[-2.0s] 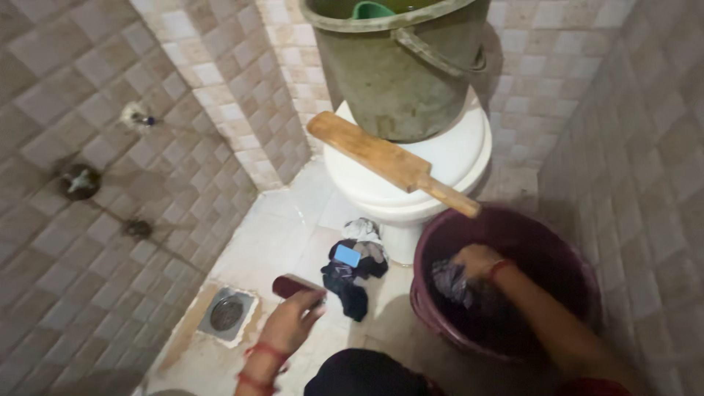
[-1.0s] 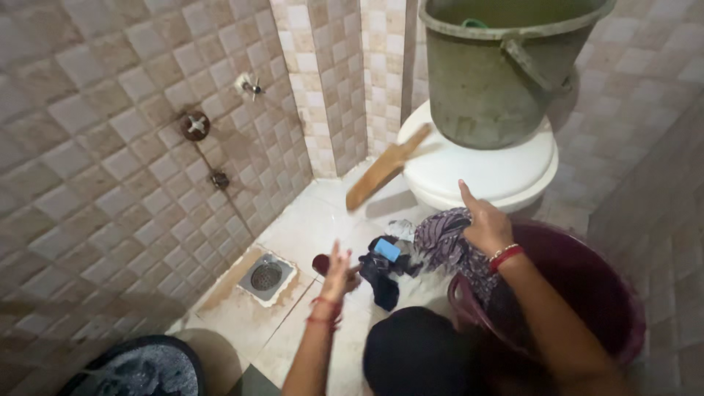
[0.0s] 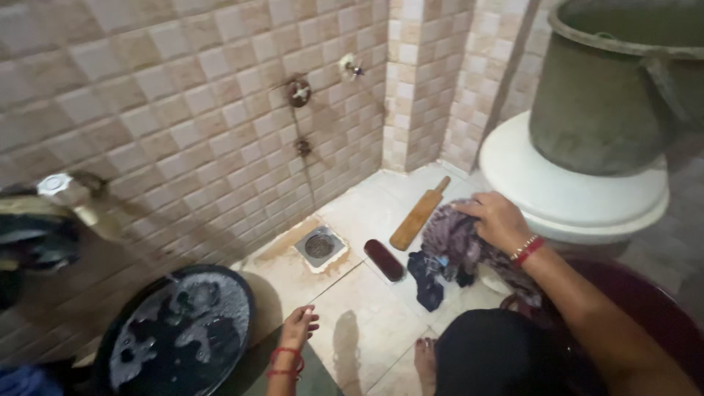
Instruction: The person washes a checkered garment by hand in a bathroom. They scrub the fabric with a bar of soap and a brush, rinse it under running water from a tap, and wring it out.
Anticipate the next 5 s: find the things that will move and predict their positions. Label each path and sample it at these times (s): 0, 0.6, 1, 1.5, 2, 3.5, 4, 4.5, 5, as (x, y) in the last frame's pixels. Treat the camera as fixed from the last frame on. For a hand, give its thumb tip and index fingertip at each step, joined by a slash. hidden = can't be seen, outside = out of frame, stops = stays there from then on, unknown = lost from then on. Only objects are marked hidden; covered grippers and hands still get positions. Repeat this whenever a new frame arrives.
purple checkered cloth: (462, 242) (317, 278) (341, 303) (350, 298) (318, 299) (350, 276) (371, 271) (370, 269) (303, 280)
left hand: (312, 307)/(316, 302) (280, 296)/(285, 286) (321, 329)/(294, 305) (305, 316)/(298, 315) (312, 274)/(290, 246) (336, 338)/(318, 323) (297, 311)/(297, 307) (265, 354)/(259, 337) (151, 353)/(142, 340)
right hand: (480, 222)/(456, 207) (338, 188)/(334, 185) (336, 204)/(329, 204) (382, 173)/(378, 165) (312, 255)/(304, 239) (350, 223)/(347, 211) (389, 193)/(391, 185) (422, 180)/(424, 173) (330, 149)/(329, 138)

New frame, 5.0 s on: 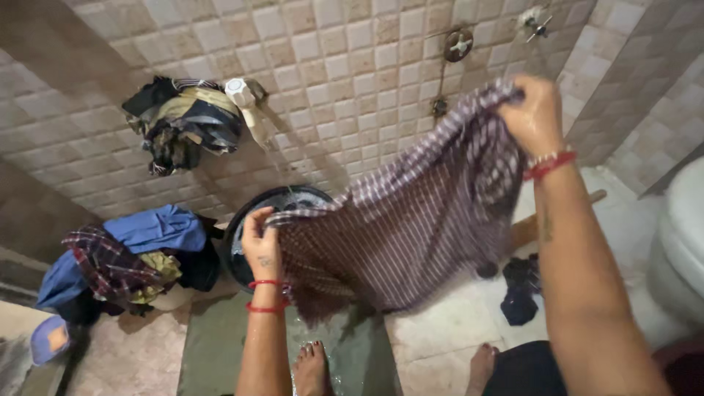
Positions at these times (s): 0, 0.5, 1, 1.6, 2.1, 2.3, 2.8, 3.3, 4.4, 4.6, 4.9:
purple checkered cloth: (412, 225) (395, 253) (395, 252) (401, 238) (400, 221) (400, 232) (404, 222) (400, 224) (406, 228) stops
blue soap bar: (555, 277) (555, 277) (555, 277) (555, 277) (555, 277) (555, 277) (551, 266) (438, 248) (387, 261) (384, 236) (373, 273)
left hand: (274, 228)/(271, 215) (437, 313)/(444, 306) (314, 233)/(320, 231) (381, 253)/(377, 245) (397, 275)/(399, 265) (405, 311)/(407, 302) (383, 228)/(382, 217) (382, 301)/(386, 289) (381, 319)/(387, 303) stops
right hand: (496, 106)/(501, 94) (447, 181)/(464, 159) (417, 272)/(422, 258) (420, 254)/(422, 239) (453, 241)/(464, 226) (465, 242)/(470, 225) (530, 262)/(539, 251) (434, 250)/(437, 237) (394, 260)/(390, 255) (383, 242)/(377, 241) (383, 269)/(375, 262)

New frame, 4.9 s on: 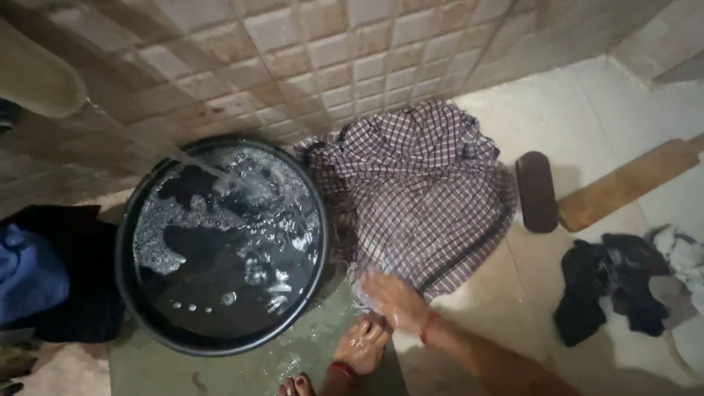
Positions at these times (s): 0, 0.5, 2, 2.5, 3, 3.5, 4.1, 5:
purple checkered cloth: (412, 198) (403, 204) (412, 225) (409, 229) (411, 222) (410, 232) (411, 236) (400, 235)
blue soap bar: (365, 286) (394, 231) (403, 274) (440, 245) (383, 309) (393, 313) (413, 261) (425, 193)
left hand: (380, 347)/(388, 323) (396, 323)/(399, 314) (380, 371)/(379, 342) (458, 358)/(460, 351) (367, 383)/(371, 358) (370, 389)/(369, 376) (373, 395)/(367, 376) outside
right hand: (380, 287)/(368, 275) (401, 248)/(386, 231) (398, 285)/(395, 275) (437, 252)/(434, 237) (396, 323)/(387, 313) (401, 319)/(396, 312) (414, 270)/(411, 260) (418, 199)/(422, 181)

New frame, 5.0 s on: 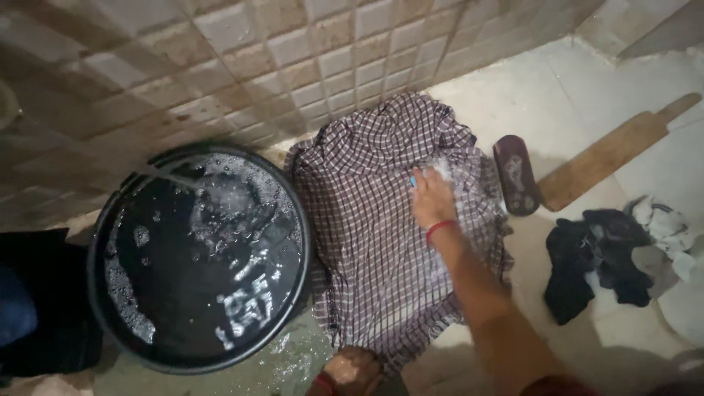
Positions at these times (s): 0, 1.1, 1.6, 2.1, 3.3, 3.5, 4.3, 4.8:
purple checkered cloth: (394, 225) (410, 221) (392, 213) (391, 216) (387, 205) (382, 216) (390, 230) (383, 246)
blue soap bar: (417, 181) (334, 188) (428, 174) (343, 299) (459, 162) (455, 173) (527, 277) (527, 277)
left hand: outside (374, 381)/(370, 379) (393, 350)/(408, 334) (338, 357)/(353, 335) (392, 267)/(400, 259) (380, 316)/(389, 305) (336, 271)/(333, 254) (326, 319)/(327, 301)
right hand: (410, 188)/(414, 169) (339, 199)/(339, 186) (424, 184)/(425, 163) (348, 314)/(343, 301) (446, 191)/(446, 167) (448, 196)/(443, 173) (436, 216)/(428, 208) (497, 195)/(510, 186)

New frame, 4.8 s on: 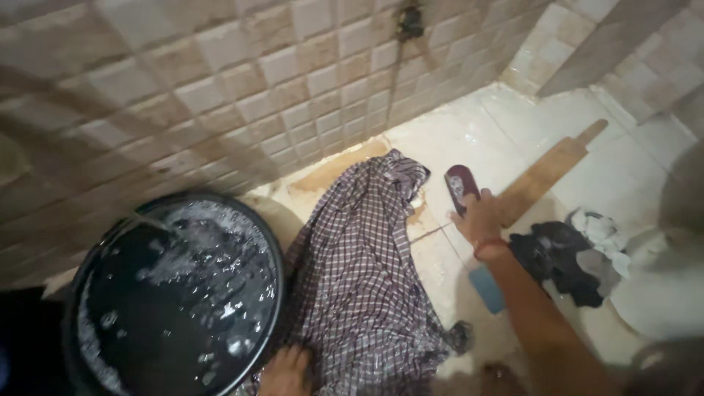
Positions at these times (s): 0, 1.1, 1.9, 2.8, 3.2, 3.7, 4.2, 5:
purple checkered cloth: (357, 280) (382, 285) (371, 253) (347, 259) (354, 252) (356, 254) (366, 250) (359, 252)
blue soap bar: (487, 288) (487, 288) (487, 288) (386, 267) (365, 248) (381, 253) (334, 289) (342, 216)
maroon scrub brush: (464, 194) (549, 227) stops
left hand: (309, 362)/(308, 344) (333, 258)/(329, 244) (356, 268)/(346, 241) (399, 339)/(397, 325) (372, 378)/(372, 376) (376, 380)/(376, 376) (377, 378)/(377, 375) (357, 327)/(356, 318)
right hand: (453, 219)/(463, 209) (399, 208)/(396, 186) (450, 240)/(458, 222) (382, 277)/(379, 267) (370, 253)/(368, 252) (387, 266)/(381, 257) (348, 293)/(337, 291) (346, 230)/(341, 211)

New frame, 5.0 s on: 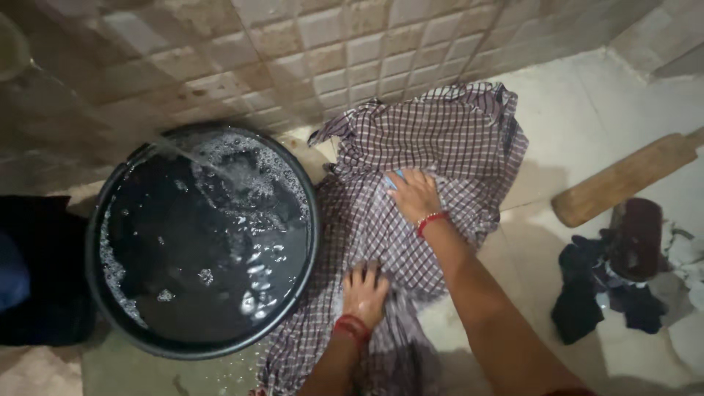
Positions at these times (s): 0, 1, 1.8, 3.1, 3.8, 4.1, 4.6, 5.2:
purple checkered cloth: (401, 220) (417, 236) (416, 232) (413, 221) (419, 230) (420, 229) (416, 230) (407, 233)
blue soap bar: (394, 179) (381, 238) (350, 240) (421, 194) (330, 287) (370, 152) (385, 190) (462, 190)
left hand: (386, 297)/(386, 287) (355, 341)/(349, 336) (356, 339)/(351, 332) (372, 267)/(373, 265) (351, 361)/(348, 348) (350, 363)/(349, 345) (351, 365)/(351, 345) (351, 345)/(360, 324)
right hand: (391, 194)/(389, 172) (390, 248)/(388, 244) (350, 242)/(348, 236) (409, 211)/(405, 205) (331, 277)/(334, 275) (362, 172)/(360, 162) (381, 213)/(376, 199) (446, 209)/(447, 193)

